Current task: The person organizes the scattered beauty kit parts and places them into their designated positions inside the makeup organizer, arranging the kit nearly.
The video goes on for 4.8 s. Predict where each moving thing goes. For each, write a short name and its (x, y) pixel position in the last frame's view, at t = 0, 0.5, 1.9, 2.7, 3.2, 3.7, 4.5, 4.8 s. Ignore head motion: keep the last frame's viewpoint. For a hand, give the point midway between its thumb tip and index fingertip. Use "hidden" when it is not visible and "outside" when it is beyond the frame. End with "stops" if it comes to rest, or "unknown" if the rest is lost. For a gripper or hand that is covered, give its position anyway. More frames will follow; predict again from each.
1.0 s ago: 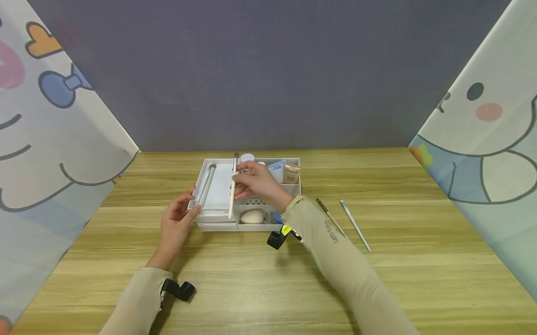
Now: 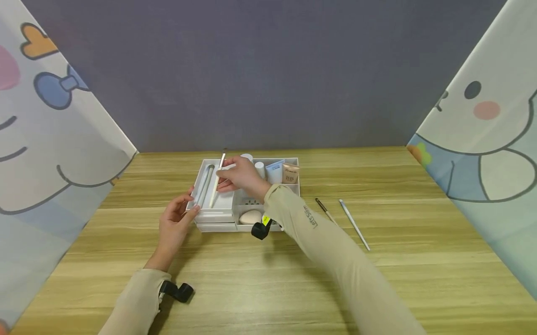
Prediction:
right hand: (213, 171) (211, 173) (235, 176) (283, 189) (309, 196) (324, 205) (329, 221) (328, 221)

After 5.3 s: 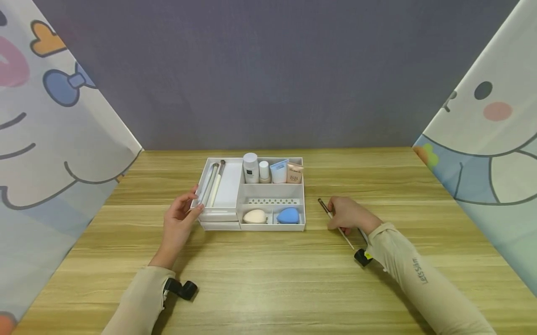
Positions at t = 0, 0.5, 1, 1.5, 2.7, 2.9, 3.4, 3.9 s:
thin beige makeup brush with dark tip: (336, 224) (337, 223) (337, 217) (332, 211) (304, 199) (297, 198) (279, 197) (265, 194)
right hand: (333, 223) (333, 223) (333, 215) (330, 205) (303, 193) (295, 193) (276, 190) (261, 188)

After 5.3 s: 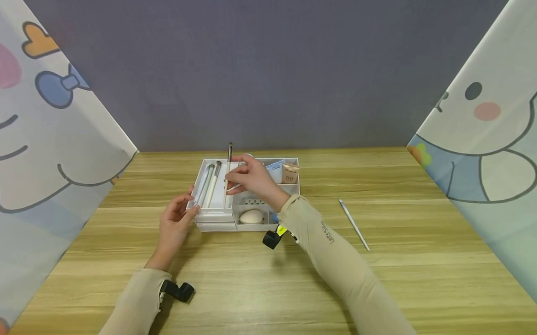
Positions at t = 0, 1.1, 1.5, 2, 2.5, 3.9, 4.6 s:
thin beige makeup brush with dark tip: (227, 175) (222, 179) (222, 185) (228, 185) stops
right hand: (224, 167) (218, 174) (217, 174) (218, 172) (231, 175) (306, 189) (338, 201)

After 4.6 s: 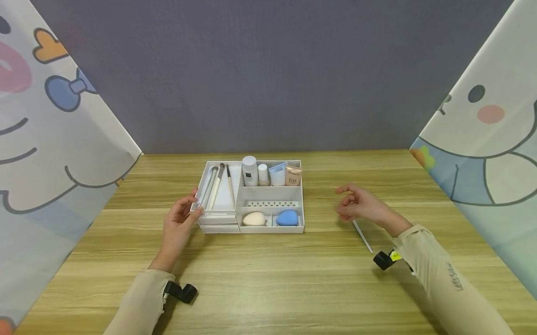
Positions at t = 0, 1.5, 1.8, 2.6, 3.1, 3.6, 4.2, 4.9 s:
pale blue-white slim makeup brush: (358, 229) (357, 228) (357, 228) (344, 222) (331, 212) (321, 207) (305, 202) (279, 195)
right hand: (340, 202) (352, 223) (351, 223) (340, 212) (330, 202) (320, 196) (303, 192) (274, 183)

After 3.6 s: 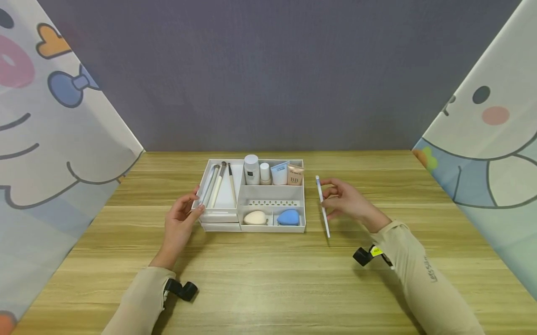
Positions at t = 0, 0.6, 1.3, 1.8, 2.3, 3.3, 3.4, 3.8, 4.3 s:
pale blue-white slim makeup brush: (323, 207) (307, 201) (280, 194) (258, 187) (239, 176) (228, 180) (228, 180) (222, 185) (220, 186)
right hand: (322, 195) (304, 191) (275, 182) (253, 172) (236, 162) (224, 166) stops

